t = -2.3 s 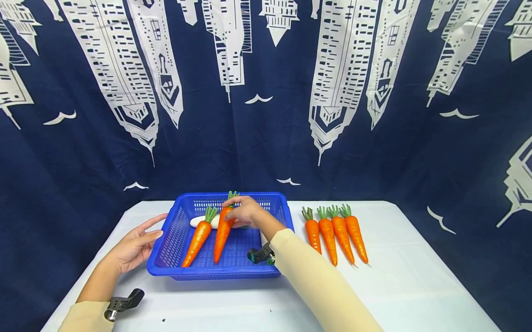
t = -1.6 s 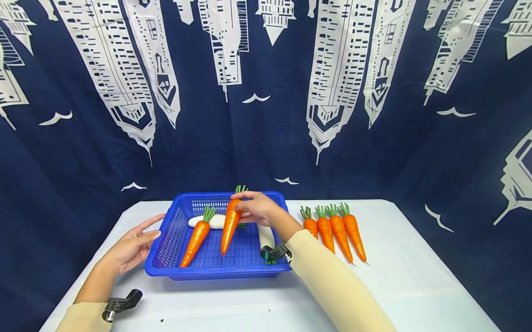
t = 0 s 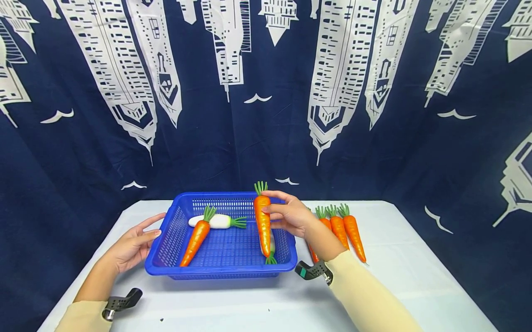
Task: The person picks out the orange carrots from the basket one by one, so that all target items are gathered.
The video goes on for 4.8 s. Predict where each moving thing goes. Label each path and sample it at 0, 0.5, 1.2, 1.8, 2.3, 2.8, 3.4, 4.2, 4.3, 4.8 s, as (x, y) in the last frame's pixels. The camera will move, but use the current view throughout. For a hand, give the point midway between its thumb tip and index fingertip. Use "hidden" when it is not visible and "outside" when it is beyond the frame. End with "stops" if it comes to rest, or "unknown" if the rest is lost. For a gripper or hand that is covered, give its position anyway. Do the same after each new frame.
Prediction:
orange carrot: (263, 223) (278, 226) (302, 231) (321, 234) (333, 235) (345, 237) (362, 237) (370, 235) stops
right hand: (268, 201) (282, 203) (307, 208) (324, 211) (337, 214) (349, 216) (365, 217) (371, 216) (370, 216) (367, 220)

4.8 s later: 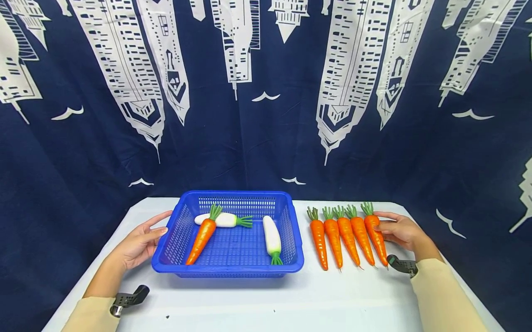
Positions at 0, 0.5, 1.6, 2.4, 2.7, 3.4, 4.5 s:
right hand: (375, 222) (377, 222) (380, 221) (383, 215) (378, 215) (345, 217) (292, 221)

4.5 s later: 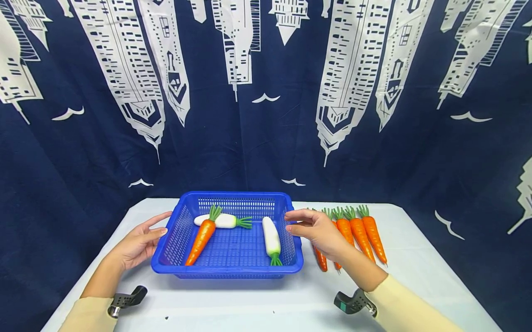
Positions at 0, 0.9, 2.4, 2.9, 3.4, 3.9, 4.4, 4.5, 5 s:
right hand: (291, 222) (255, 220) (229, 214) (223, 215) (215, 220) (210, 223) stops

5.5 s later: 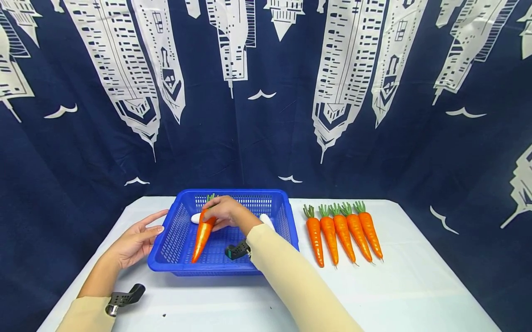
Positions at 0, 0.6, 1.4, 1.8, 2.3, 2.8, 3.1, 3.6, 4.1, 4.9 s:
orange carrot: (203, 233) (210, 229) (224, 228) (235, 229) (244, 230) (255, 231) (264, 232) (285, 234) (309, 235) (343, 236)
right hand: (208, 216) (216, 207) (227, 205) (235, 207) (245, 208) (257, 208) (266, 208) (287, 209) (312, 211) (345, 213)

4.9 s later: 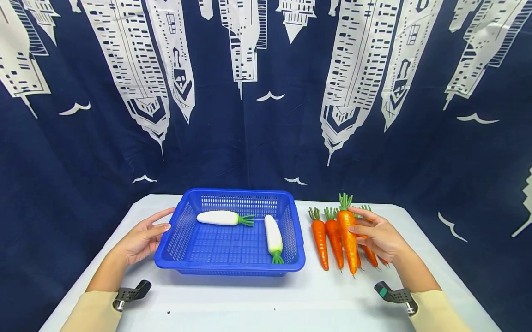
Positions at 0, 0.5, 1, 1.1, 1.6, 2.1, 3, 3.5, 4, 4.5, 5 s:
orange carrot: (349, 240) (366, 241) (384, 241) (386, 241) (392, 240) stops
right hand: (352, 217) (370, 220) (388, 221) (391, 221) stops

